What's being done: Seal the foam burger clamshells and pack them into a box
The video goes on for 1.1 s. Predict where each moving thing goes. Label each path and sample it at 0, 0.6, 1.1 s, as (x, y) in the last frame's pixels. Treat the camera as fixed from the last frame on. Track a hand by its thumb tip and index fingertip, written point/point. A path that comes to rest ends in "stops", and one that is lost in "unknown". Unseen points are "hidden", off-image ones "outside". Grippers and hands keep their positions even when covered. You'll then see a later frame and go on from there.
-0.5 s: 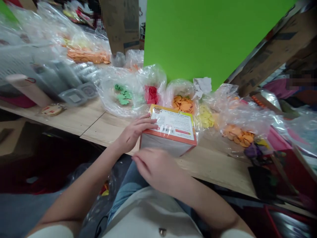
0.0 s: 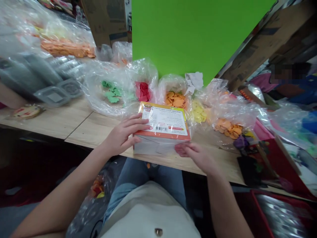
left hand: (142, 141)/(150, 129) (143, 140)/(151, 129) (135, 127)/(133, 118)
right hand: (183, 145)/(178, 147) (181, 143)/(178, 137) (191, 118)/(181, 125)

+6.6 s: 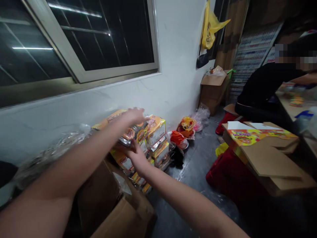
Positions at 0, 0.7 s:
left hand: (150, 118)/(142, 111) (142, 140)/(145, 129)
right hand: (125, 153)/(129, 138) (161, 170)/(158, 166)

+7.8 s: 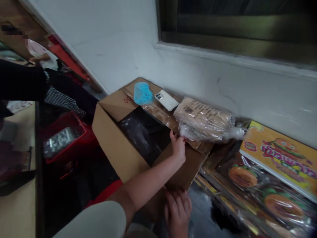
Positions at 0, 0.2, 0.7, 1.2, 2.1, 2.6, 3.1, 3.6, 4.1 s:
large brown cardboard carton: (146, 142) (143, 148) (144, 143) (140, 142) (138, 150) (141, 150) (143, 151) (142, 154) (137, 158)
left hand: (184, 138)/(175, 128) (181, 137)/(174, 130) (171, 133)/(169, 128) (169, 133)/(166, 124) (170, 136)/(167, 125) (171, 136)/(167, 124) (171, 136)/(167, 125) (172, 149)/(172, 135) (127, 187)/(123, 173)

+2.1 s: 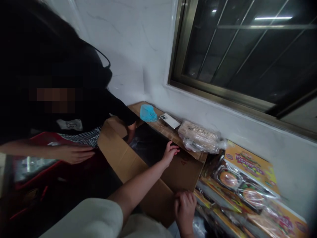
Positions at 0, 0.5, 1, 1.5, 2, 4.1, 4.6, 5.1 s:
large brown cardboard carton: (151, 162) (154, 162) (153, 164) (155, 166) (150, 170) (165, 172) (173, 177) (173, 178)
left hand: (177, 150)/(172, 141) (177, 150)/(172, 141) (177, 151)/(172, 141) (180, 160)/(179, 149) (143, 198)/(138, 185) (194, 121)/(191, 117) (195, 116)/(192, 113) (192, 118)/(189, 115)
right hand: (180, 198)/(177, 199) (180, 201)/(177, 202) (199, 155)/(196, 155) (199, 156)/(199, 155) (201, 155)/(202, 155) (207, 147)/(209, 147) (211, 141)/(211, 138) (209, 143)/(208, 139)

